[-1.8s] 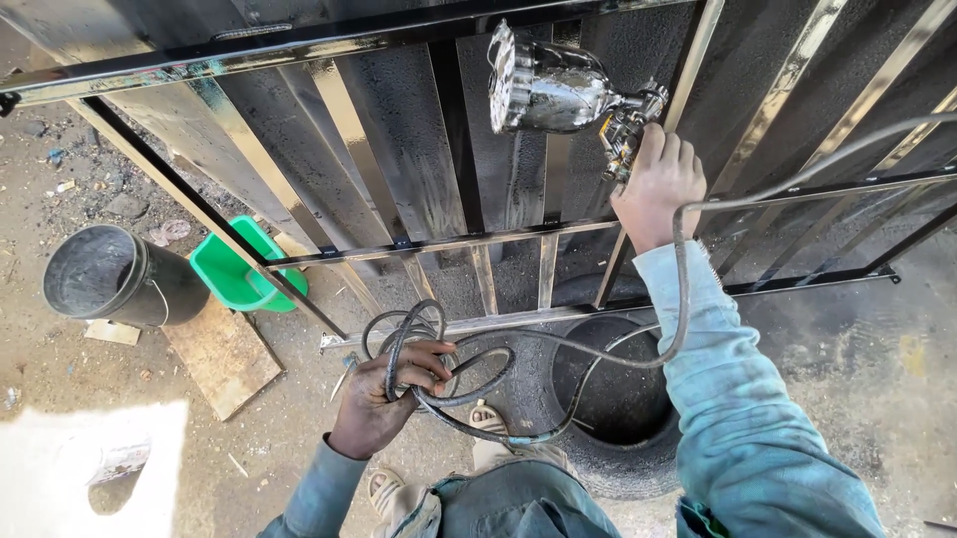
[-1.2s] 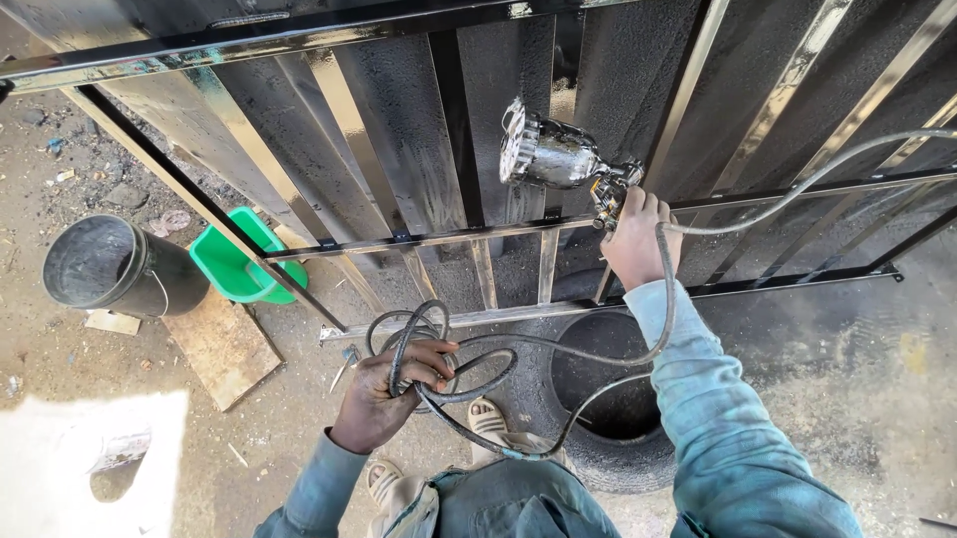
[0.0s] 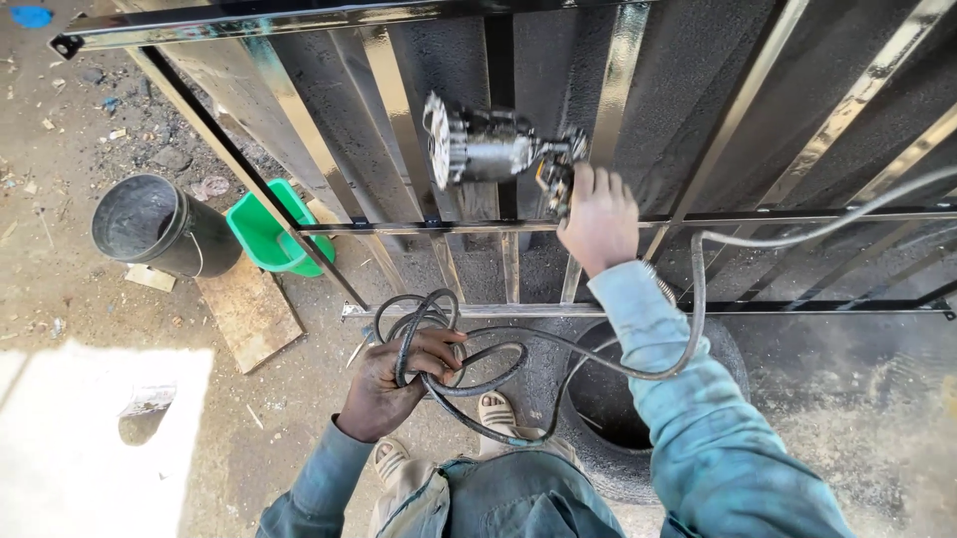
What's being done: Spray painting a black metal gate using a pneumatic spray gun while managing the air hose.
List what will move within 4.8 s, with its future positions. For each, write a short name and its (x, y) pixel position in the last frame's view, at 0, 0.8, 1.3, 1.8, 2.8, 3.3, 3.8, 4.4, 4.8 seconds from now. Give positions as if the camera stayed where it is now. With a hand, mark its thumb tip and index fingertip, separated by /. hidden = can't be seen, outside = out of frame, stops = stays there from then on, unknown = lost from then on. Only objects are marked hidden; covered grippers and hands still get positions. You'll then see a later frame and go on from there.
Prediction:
metal spray gun with paint cup: (516, 154) (577, 189) (669, 183) (699, 182) (733, 239) (671, 247) (593, 218) (565, 204) (496, 206)
black coiled air hose: (431, 356) (387, 361) (410, 366) (418, 364) (419, 363) (408, 363) (383, 372) (350, 376) (283, 389)
left hand: (457, 373)/(450, 383) (417, 374)/(412, 388) (437, 382)/(429, 397) (448, 381)/(442, 394) (443, 381)/(437, 395) (434, 378)/(426, 394) (407, 385)/(401, 399) (376, 386)/(370, 401) (310, 402)/(307, 417)
right hand: (573, 211)/(579, 171) (557, 253)/(560, 257) (636, 240)/(641, 239) (670, 246)/(678, 249) (676, 280)/(671, 279) (622, 294)/(624, 290) (556, 274)/(554, 276) (543, 265)/(548, 265) (480, 267)/(485, 270)

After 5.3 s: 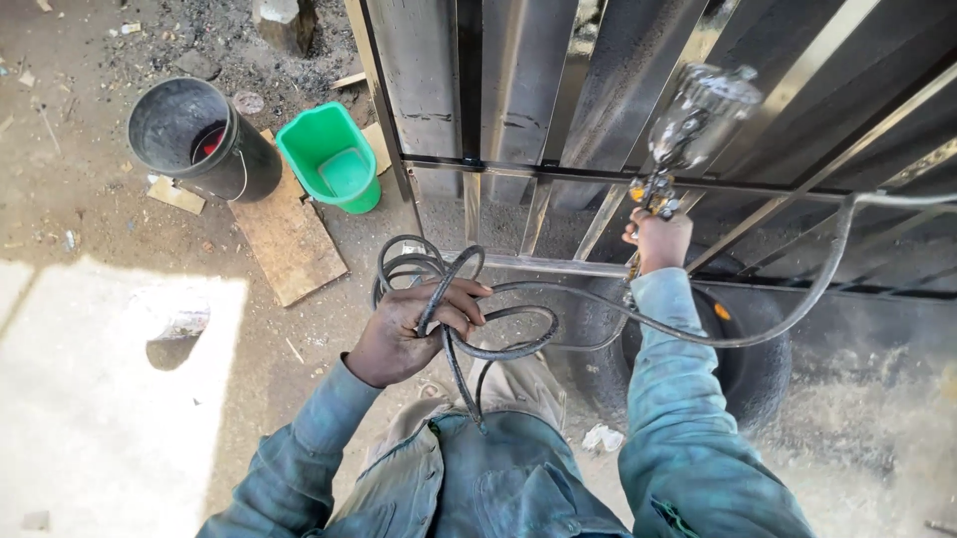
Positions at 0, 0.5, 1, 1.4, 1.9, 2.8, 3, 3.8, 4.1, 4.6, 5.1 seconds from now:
metal spray gun with paint cup: (676, 154) (645, 141) (666, 148) (577, 154) (582, 151) (517, 153) (557, 157) (487, 162) (470, 163) (464, 157) (456, 143)
black coiled air hose: (446, 306) (435, 245) (399, 222) (359, 218) (350, 224) (334, 222) (329, 217) (296, 196) (271, 180) (237, 175) (209, 181)
left hand: (475, 324)/(467, 339) (463, 263)/(457, 275) (422, 238)/(413, 250) (389, 233)/(379, 249) (376, 239)/(371, 252) (361, 238)/(357, 251) (358, 235)/(355, 246) (320, 214)/(322, 224) (291, 200)/(295, 210) (248, 202)/(248, 199) (221, 207)/(219, 202)
right hand: (635, 210)/(644, 211) (605, 199)/(610, 202) (612, 201)/(620, 202) (533, 208)/(534, 212) (541, 204)/(543, 209) (485, 212)/(490, 219) (511, 214)/(517, 217) (455, 214)/(460, 217) (431, 219)/(435, 221) (423, 210)/(422, 213) (413, 194)/(417, 205)

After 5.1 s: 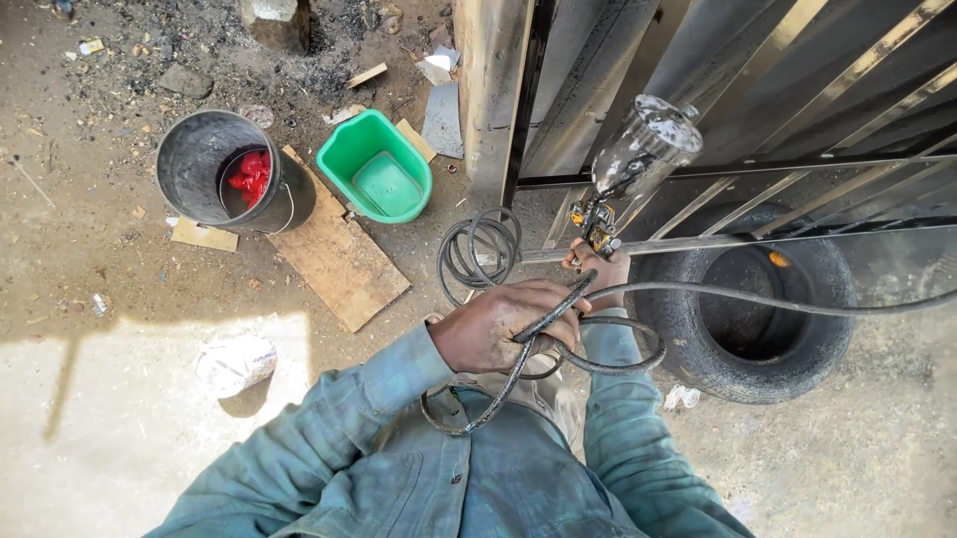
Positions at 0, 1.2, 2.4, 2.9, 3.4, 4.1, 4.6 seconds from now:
metal spray gun with paint cup: (622, 175) (593, 185) (561, 245) (552, 275) (550, 275) (544, 295) (560, 292)
black coiled air hose: (538, 326) (514, 326) (530, 366) (538, 352) (546, 365) (534, 373) (534, 378)
left hand: (560, 352)/(575, 354) (540, 356)/(556, 355) (539, 376)/(549, 373) (541, 369)/(549, 359) (550, 375)/(553, 369) (538, 387)/(544, 376) (540, 386)/(545, 381)
right hand: (576, 234)/(578, 243) (545, 248)/(542, 254) (538, 295)/(541, 294) (534, 301)/(538, 297) (529, 306)/(530, 306) (518, 321)/(520, 316) (535, 321)/(538, 318)

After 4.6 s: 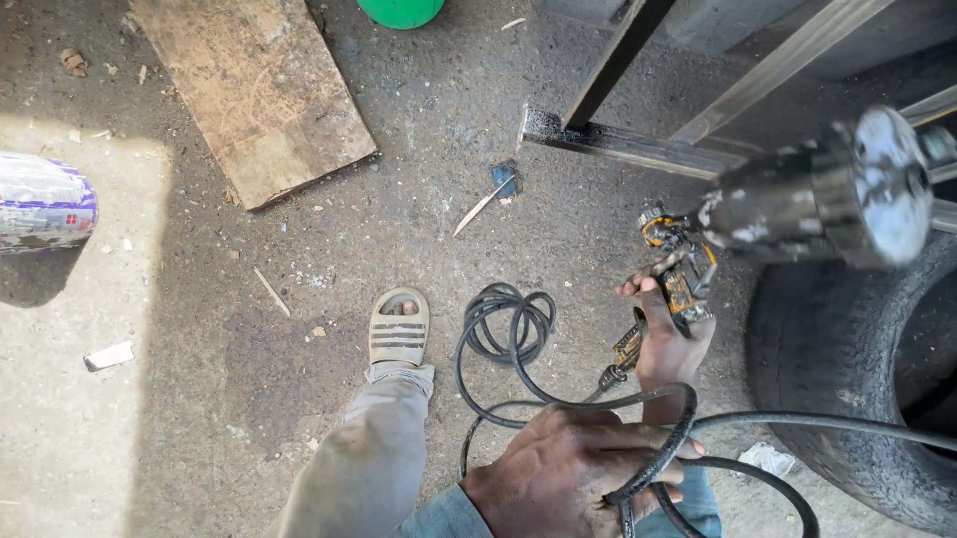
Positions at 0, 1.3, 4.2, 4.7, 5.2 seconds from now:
metal spray gun with paint cup: (748, 224) outside outside outside hidden
black coiled air hose: (643, 456) (688, 447) hidden hidden hidden
left hand: (663, 494)/(681, 480) (721, 499)/(731, 474) unknown
right hand: (643, 282)/(649, 275) (948, 253)/outside outside outside unknown

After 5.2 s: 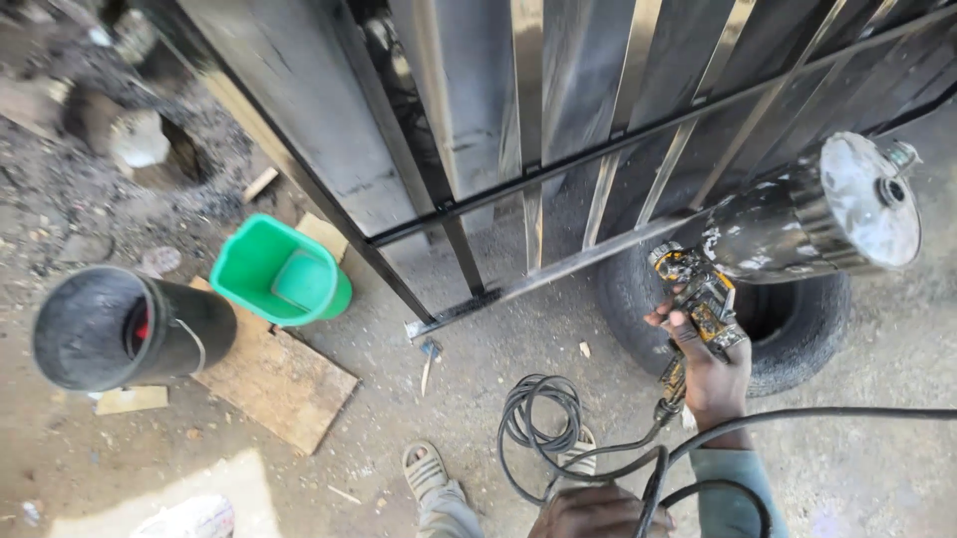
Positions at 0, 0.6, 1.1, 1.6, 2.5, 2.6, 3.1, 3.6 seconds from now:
metal spray gun with paint cup: (748, 254) (761, 124) (718, 220) (748, 214) (758, 225) (768, 224) (812, 227) (850, 229)
black coiled air hose: (646, 486) (722, 415) (809, 415) (799, 418) (849, 448) (847, 448) (880, 445) (884, 431)
left hand: (644, 537)/(666, 532) (762, 424)/(761, 417) (847, 408)/(850, 392) (827, 411)/(838, 400) (908, 446)/(876, 431) (894, 444)/(886, 438) (924, 437)/(922, 434) (936, 428)/(925, 422)
right hand: (675, 315)/(675, 300) (695, 213)/(700, 211) (673, 267)/(678, 270) (697, 255)/(695, 251) (713, 282)/(714, 280) (722, 282)/(723, 277) (760, 285)/(759, 288) (791, 290)/(785, 283)

